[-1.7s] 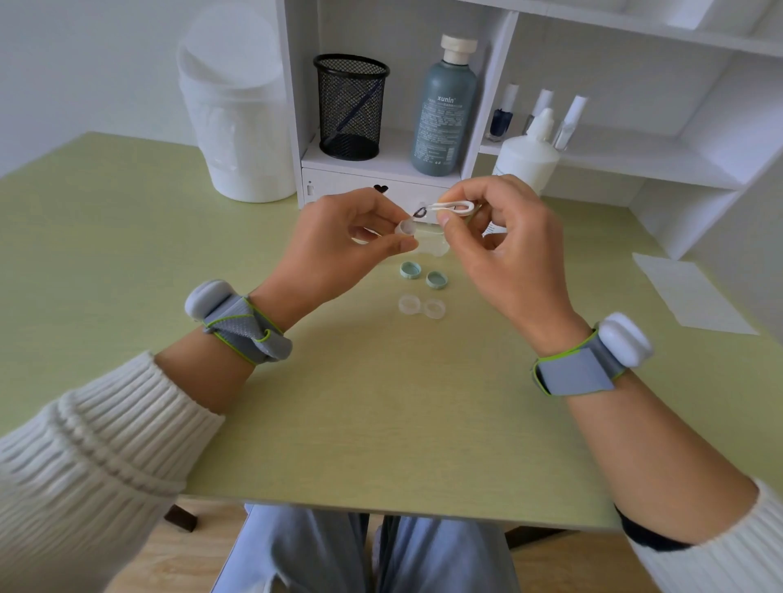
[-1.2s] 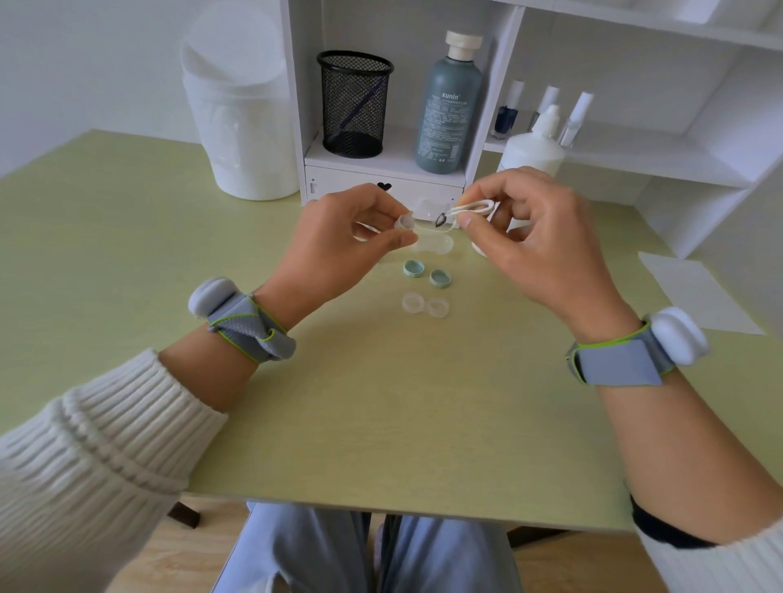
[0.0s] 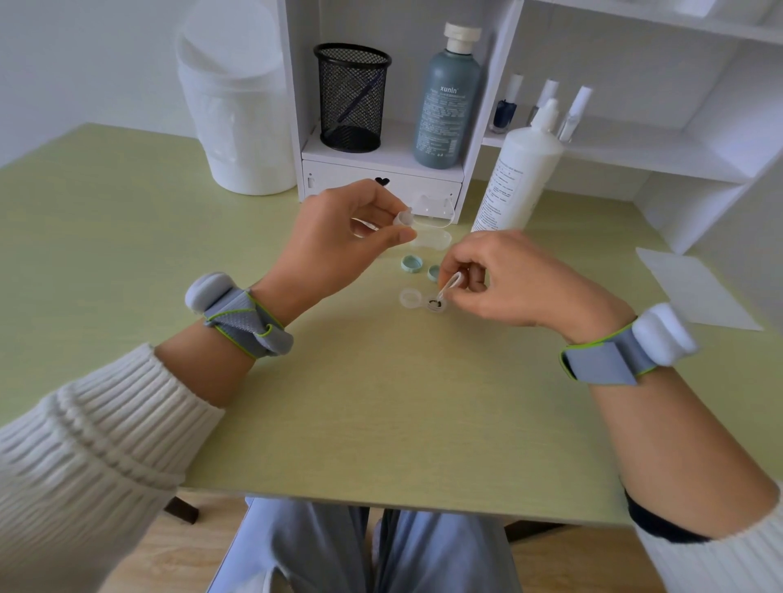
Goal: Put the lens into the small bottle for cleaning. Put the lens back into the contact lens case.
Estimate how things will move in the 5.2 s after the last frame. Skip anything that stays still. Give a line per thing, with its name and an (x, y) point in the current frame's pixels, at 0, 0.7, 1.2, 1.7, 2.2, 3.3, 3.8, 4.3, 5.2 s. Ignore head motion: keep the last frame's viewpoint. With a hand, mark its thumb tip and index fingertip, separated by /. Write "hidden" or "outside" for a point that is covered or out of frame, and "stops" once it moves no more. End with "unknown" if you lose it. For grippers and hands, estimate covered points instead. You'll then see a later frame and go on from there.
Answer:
white plastic tweezers: (449, 287) (451, 279) (436, 222) (427, 226) (427, 233) hidden (424, 232) stops
white vial cap with lens holder: (403, 219) (402, 218) (401, 215) (401, 213) (401, 214) (408, 196) (428, 198) (427, 197) (415, 198)
small clear cleaning vial: hidden hidden hidden hidden hidden hidden (368, 228) (368, 229) (399, 219)
left hand: (410, 231)/(402, 219) (410, 229)/(402, 218) (407, 227)/(399, 215) (406, 226)/(398, 214) (406, 226)/(399, 214) (412, 205)/(414, 179) (385, 243)/(367, 203) (375, 245)/(369, 234) (407, 237)/(402, 219)
right hand: (453, 288)/(439, 287) (455, 280)/(443, 279) (444, 225)/(443, 226) (433, 224)/(434, 230) (439, 223)/(433, 234) (413, 192)/(394, 200) (429, 206)/(421, 203) (427, 213)/(423, 201) (422, 202)/(417, 182)

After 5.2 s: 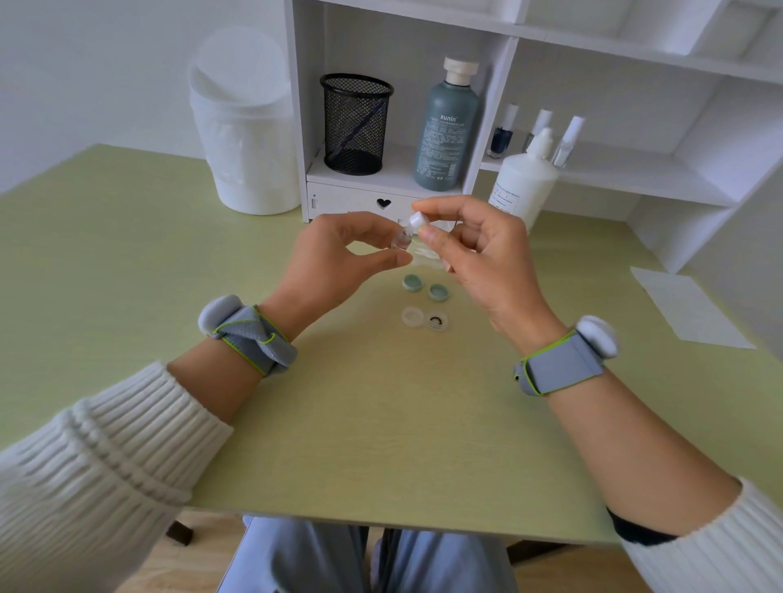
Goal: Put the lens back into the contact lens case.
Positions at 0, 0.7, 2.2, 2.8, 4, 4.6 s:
small clear cleaning vial: (401, 241) (403, 244) (407, 246) (407, 246) (412, 247) (404, 217)
gray vial cap with lens holder: hidden hidden (404, 272) hidden (404, 274) (387, 211)
left hand: (409, 257)/(404, 240) (413, 259)/(406, 243) (417, 260)/(411, 245) (415, 259)/(408, 243) (416, 262)/(415, 249) (406, 235)/(399, 213)
right hand: (424, 225)/(419, 206) (416, 234)/(409, 216) (421, 226)/(412, 223) (419, 226)/(412, 215) (413, 234)/(421, 233) (422, 226)/(424, 223)

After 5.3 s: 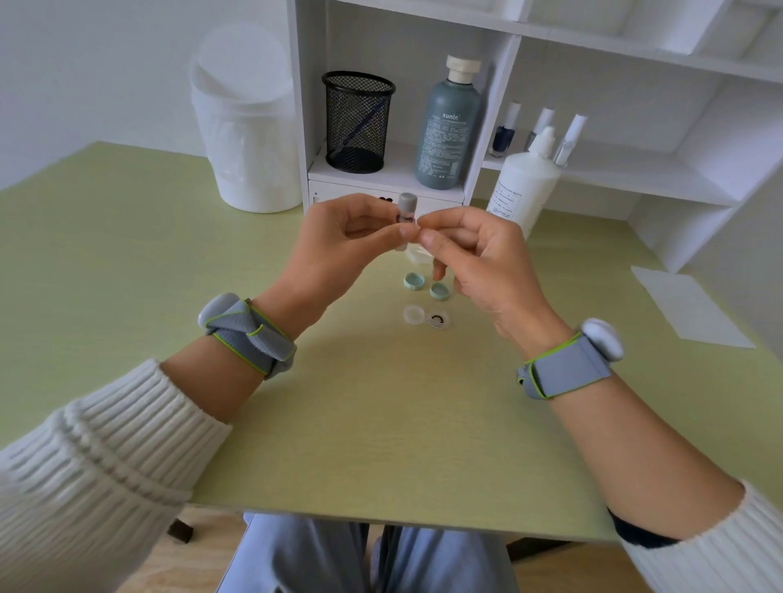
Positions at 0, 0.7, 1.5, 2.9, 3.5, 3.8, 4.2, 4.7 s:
dark-rimmed contact lens: (406, 219) (421, 239) stops
small clear cleaning vial: (406, 221) (421, 242) stops
gray vial cap with lens holder: (407, 202) (422, 225) (425, 228) (429, 229) (432, 230) (431, 232) (429, 231) (428, 225)
left hand: (409, 235)/(403, 223) (426, 260)/(417, 248) (427, 263)/(423, 252) stops
right hand: (424, 233)/(423, 229) (424, 212)/(432, 221) (427, 213)/(434, 218) (429, 216)/(432, 210) (440, 221)/(425, 210) (434, 224)/(427, 220) (438, 222)/(430, 216) (435, 218)/(432, 220)

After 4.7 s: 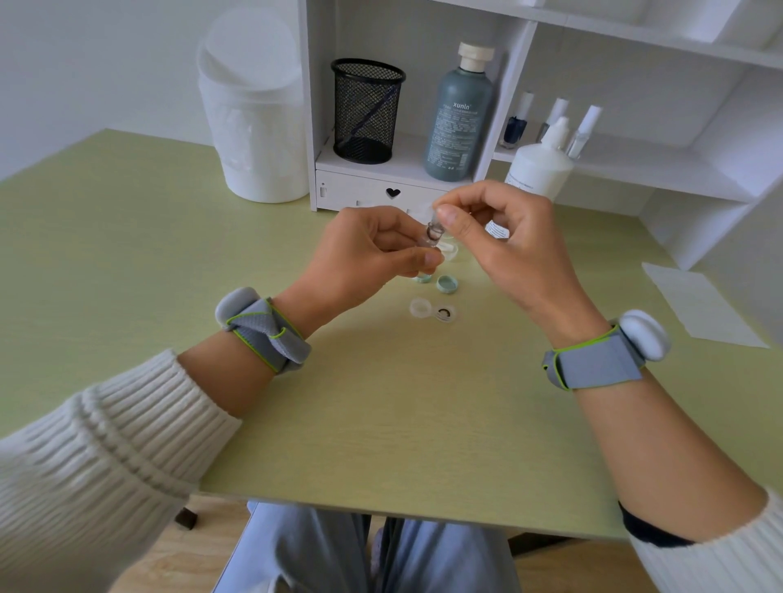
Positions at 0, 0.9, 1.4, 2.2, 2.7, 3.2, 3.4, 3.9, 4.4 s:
dark-rimmed contact lens: (434, 232) (438, 219) (437, 215) (441, 213) (446, 211) (447, 209) (457, 201) stops
small clear cleaning vial: (432, 236) (430, 229) (429, 226) (431, 229) (432, 230) (432, 228) (430, 225) (396, 225) (377, 233)
gray vial cap with lens holder: (437, 216) (449, 203) (452, 200) (452, 201) (455, 200) (457, 198) (465, 195) stops
left hand: (436, 259)/(430, 243) (434, 255)/(428, 242) (434, 252)/(427, 239) (436, 255)/(427, 240) (435, 257)/(427, 244) (434, 257)/(427, 243) (432, 255)/(427, 242) (409, 246)/(398, 232) (385, 247)/(380, 235)
right hand: (445, 209)/(441, 211) (458, 200)/(446, 194) (464, 200)/(449, 192) (461, 196)/(460, 216) (462, 193)/(464, 215) (463, 192)/(464, 212) (467, 192)/(454, 211) stops

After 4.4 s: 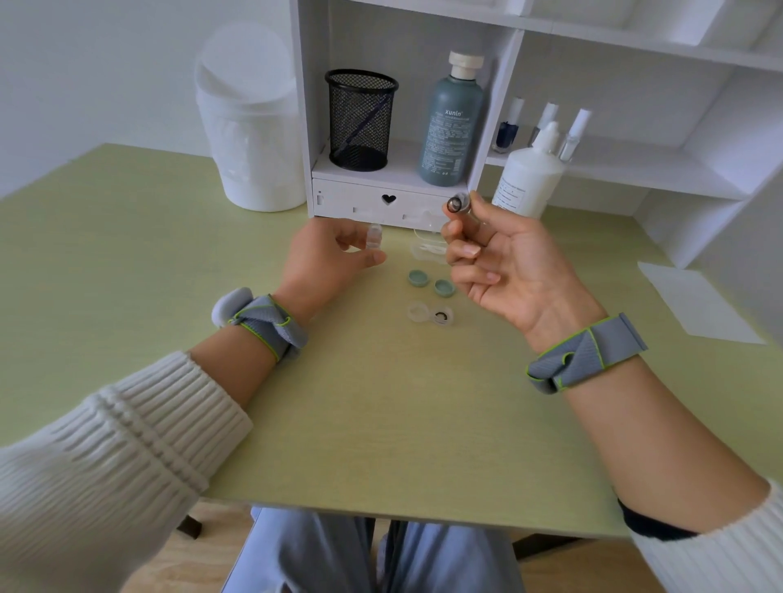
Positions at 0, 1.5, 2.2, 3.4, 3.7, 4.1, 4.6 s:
dark-rimmed contact lens: (455, 205) (448, 209) (434, 219) (404, 207) (407, 212) (410, 213) (412, 216)
gray vial cap with lens holder: (461, 203) (450, 207) (435, 220) (400, 216) (405, 222) (408, 224) (411, 227)
left hand: (382, 252)/(377, 241) (432, 228)/(409, 183) (434, 234)/(426, 212) (407, 221)/(393, 217) (413, 226)/(396, 225) (415, 227)/(397, 227) (414, 229)/(401, 232)
right hand: (461, 200)/(446, 215) (449, 203)/(431, 227) (433, 211)/(423, 235) (448, 238)/(445, 240) (439, 242)/(436, 247) (438, 245)/(436, 250) (454, 241)/(448, 251)

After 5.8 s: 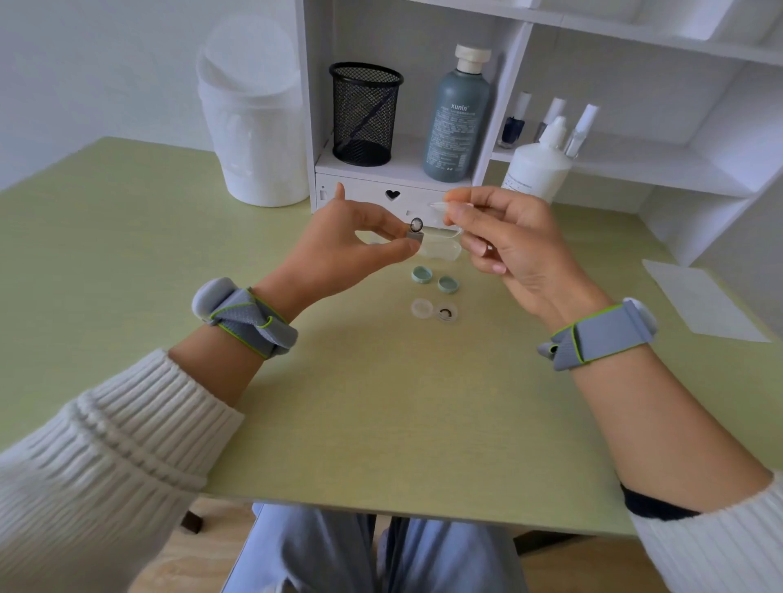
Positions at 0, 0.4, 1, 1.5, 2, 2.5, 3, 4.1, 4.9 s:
white plastic tweezers: (450, 208) (452, 209) (441, 222) (439, 223) (440, 224) (442, 221) (445, 230) (437, 295) (447, 277)
dark-rimmed contact lens: (416, 224) (414, 223) (415, 224) (415, 226) (415, 227) (420, 225) (420, 237) (423, 310) (421, 310)
gray vial cap with lens holder: (415, 235) (413, 234) (414, 235) (414, 237) (414, 238) (414, 240) (409, 226) (403, 216) (402, 216)
left hand: (417, 237)/(414, 237) (415, 236)/(411, 236) (414, 235)/(411, 235) (415, 237)/(413, 236) (416, 237)/(413, 236) (414, 241)/(411, 238) (408, 228)/(405, 224) (404, 219)/(399, 218) (403, 219)/(398, 218)
right hand: (451, 211)/(448, 206) (454, 215)/(449, 208) (444, 222)/(438, 220) (442, 221)/(435, 219) (439, 222)/(435, 220) (442, 220)/(435, 219) (446, 231)/(439, 231) (436, 296)/(430, 295) (444, 281)/(435, 276)

